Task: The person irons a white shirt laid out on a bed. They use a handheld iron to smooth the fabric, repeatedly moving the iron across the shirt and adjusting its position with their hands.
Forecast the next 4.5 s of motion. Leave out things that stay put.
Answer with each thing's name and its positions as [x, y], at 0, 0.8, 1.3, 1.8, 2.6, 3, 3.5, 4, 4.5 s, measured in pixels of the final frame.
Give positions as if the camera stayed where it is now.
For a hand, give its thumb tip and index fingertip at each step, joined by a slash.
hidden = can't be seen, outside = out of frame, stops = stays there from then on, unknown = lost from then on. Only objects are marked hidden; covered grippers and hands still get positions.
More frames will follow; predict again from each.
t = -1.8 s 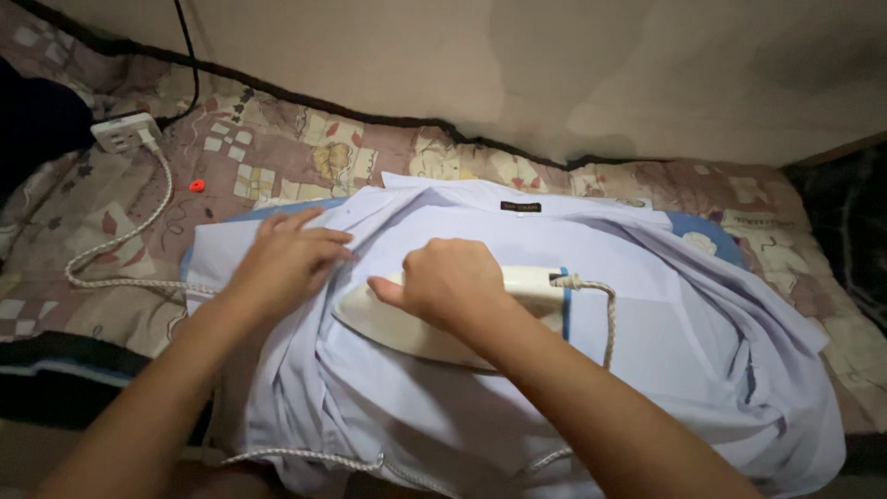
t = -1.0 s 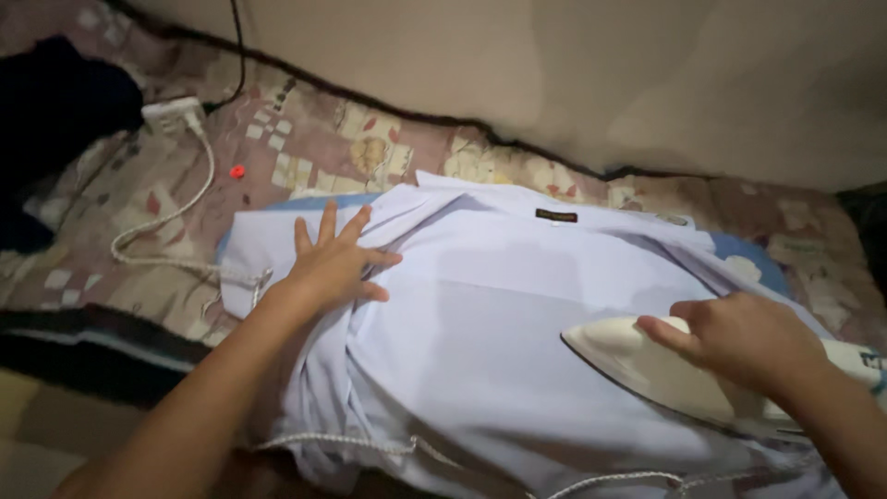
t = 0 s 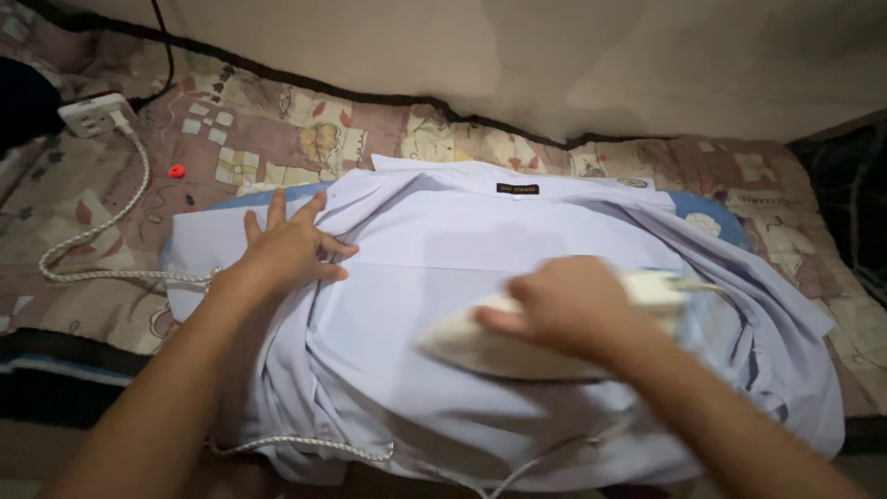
white electric iron: [554, 330] [643, 332] [449, 320] [630, 291] [517, 261] [650, 282] [539, 255] [494, 243] [469, 232]
left hand: [341, 283]/[350, 252] [335, 325]/[345, 251] [320, 271]/[323, 266] [344, 291]/[349, 251] [361, 249]/[361, 224] [362, 235]/[354, 225] [355, 224]/[344, 214] [344, 213]/[343, 212] [345, 312]/[346, 309]
right hand: [481, 318]/[534, 318] [574, 296]/[608, 303] [352, 303]/[415, 302] [567, 251]/[596, 258] [441, 234]/[491, 237] [586, 226]/[619, 233] [469, 196]/[513, 212] [424, 186]/[470, 199] [393, 190]/[445, 198]

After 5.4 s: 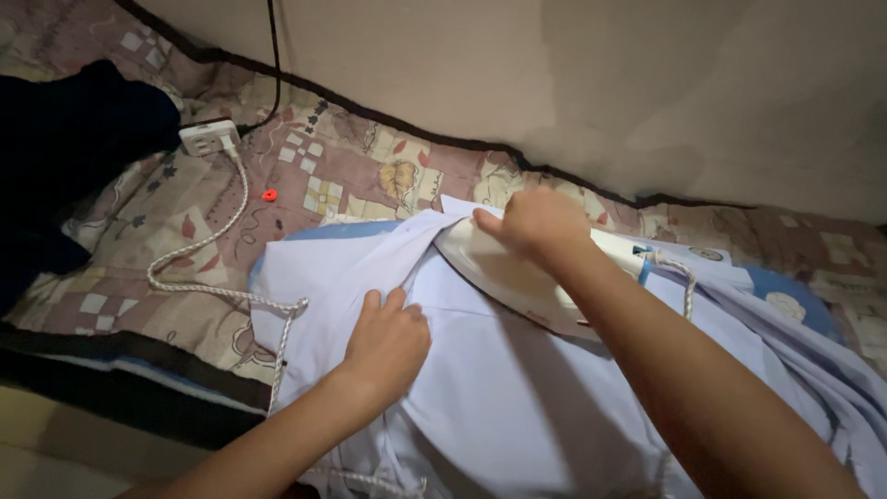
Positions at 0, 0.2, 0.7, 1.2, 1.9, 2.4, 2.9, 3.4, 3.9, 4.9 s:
white electric iron: [541, 274] [542, 272] [549, 276] [552, 276] [539, 282] [791, 395] [800, 411] [814, 447] [789, 408] [528, 359]
left hand: [409, 342]/[409, 339] [407, 341]/[410, 336] [414, 342]/[407, 340] [430, 346]/[410, 336] [429, 297]/[424, 279] [441, 295]/[422, 261] [447, 300]/[427, 280] [448, 298]/[430, 269] [446, 305]/[436, 268] [353, 299]/[354, 255]
right hand: [473, 217]/[517, 237] [478, 248]/[519, 249] [488, 253]/[533, 252] [479, 232]/[529, 243] [474, 220]/[525, 228] [780, 332]/[745, 296] [763, 316]/[795, 358] [806, 383]/[773, 341] [762, 315]/[776, 316] [458, 363]/[501, 333]

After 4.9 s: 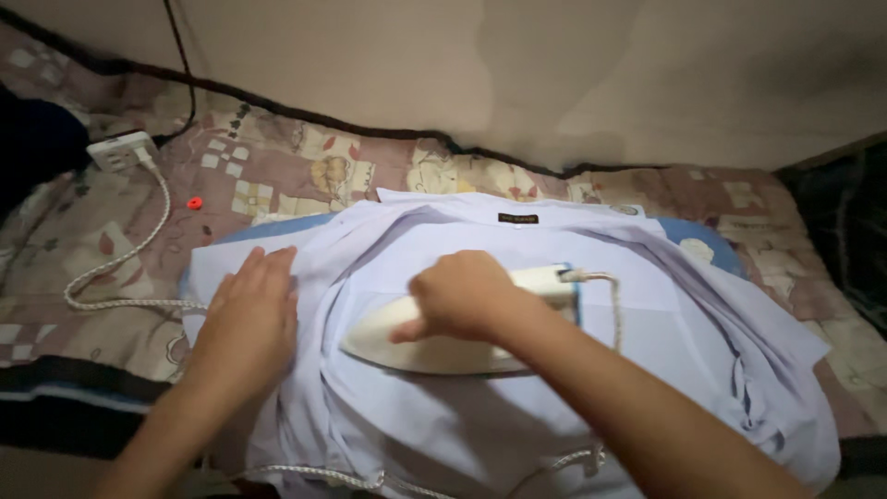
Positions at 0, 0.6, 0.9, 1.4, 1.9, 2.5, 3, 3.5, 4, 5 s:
white electric iron: [464, 330] [697, 375] [571, 358] [488, 343] [479, 343] [696, 377] [489, 363] [571, 370] [692, 379] [626, 347]
left hand: [288, 296]/[285, 254] [306, 396]/[328, 356] [298, 373]/[310, 361] [298, 372]/[305, 369] [308, 369]/[317, 360] [300, 371]/[303, 369] [297, 380]/[299, 378] [291, 377]/[291, 373] [289, 376]/[296, 370] [293, 367]/[285, 367]
right hand: [396, 342]/[439, 310] [625, 362]/[660, 347] [495, 350]/[536, 326] [403, 323]/[455, 307] [395, 319]/[450, 310] [634, 367]/[669, 349] [408, 375]/[464, 348] [499, 368]/[542, 342] [623, 361]/[659, 345] [545, 318]/[590, 311]

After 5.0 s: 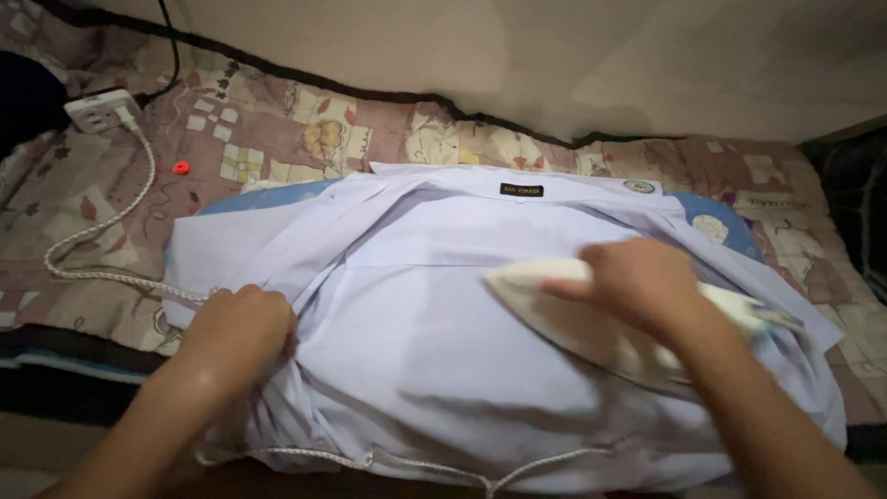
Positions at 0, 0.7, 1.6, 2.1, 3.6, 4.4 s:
white electric iron: [624, 322] [440, 299] [538, 276] [599, 293] [696, 322] [715, 347]
left hand: [281, 342]/[274, 342] [343, 400]/[318, 393] [367, 277]/[372, 234] [374, 266]/[376, 233] [424, 224]/[418, 193] [422, 225]/[416, 193]
right hand: [542, 292]/[588, 285] [352, 291]/[410, 274] [460, 244]/[514, 239] [544, 228]/[593, 250] [670, 241]/[698, 256] [684, 259]/[708, 287]

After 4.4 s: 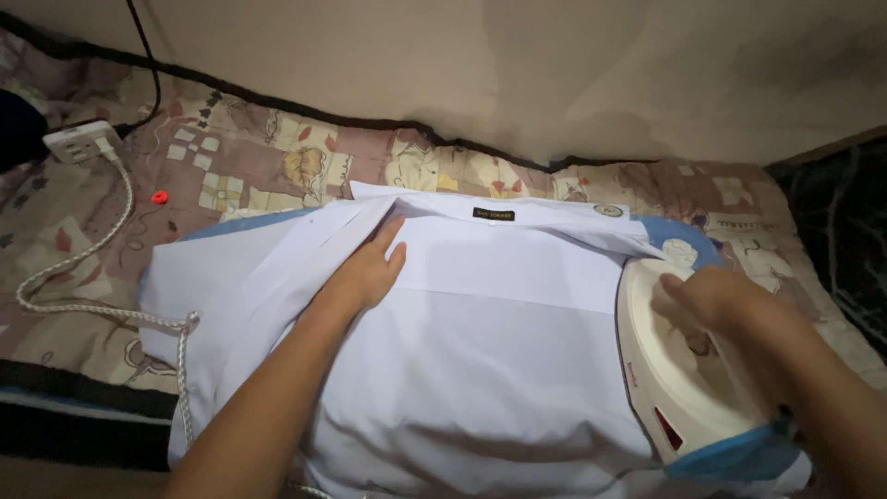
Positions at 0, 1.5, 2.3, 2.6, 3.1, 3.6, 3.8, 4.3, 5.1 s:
white electric iron: [696, 367] [661, 347] [435, 260] [431, 262] [446, 269] [620, 298] [539, 275] [443, 281] [436, 299]
left hand: [404, 248]/[398, 217] [380, 334]/[356, 282] [371, 370]/[359, 337] [367, 368]/[356, 337] [360, 367]/[354, 353] [353, 371]/[352, 360] [351, 369]/[346, 362] [288, 345]/[279, 321] [281, 328]/[269, 326]
right hand: [662, 280]/[687, 307] [613, 285]/[660, 308] [361, 235]/[397, 216] [365, 261]/[400, 230] [380, 245]/[423, 227] [560, 264]/[590, 241] [480, 240]/[527, 233] [351, 248]/[397, 239] [354, 301]/[404, 281]

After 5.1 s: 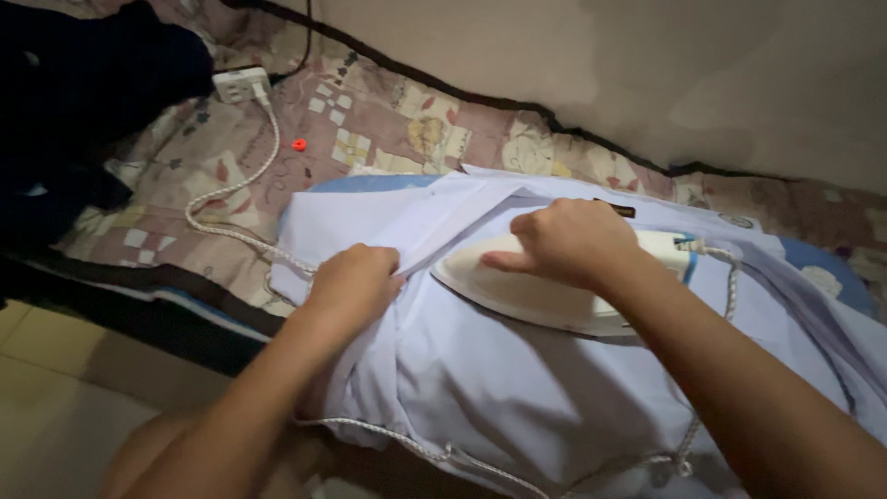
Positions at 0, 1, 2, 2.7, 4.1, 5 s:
white electric iron: [568, 280] [784, 404] [545, 355] [557, 262] [364, 28] [385, 6]
white collared shirt: [575, 340] [574, 343] [566, 347] [556, 325] stops
left hand: [401, 280]/[389, 276] [411, 292]/[436, 245] [388, 294]/[422, 257] [411, 415]/[419, 383] [288, 299]/[298, 259] [479, 281]/[458, 236]
right hand: [485, 267]/[532, 256] [688, 373]/[716, 353] [463, 343]/[514, 326] [608, 186]/[603, 226] [369, 45]/[403, 17] [691, 321]/[729, 293]

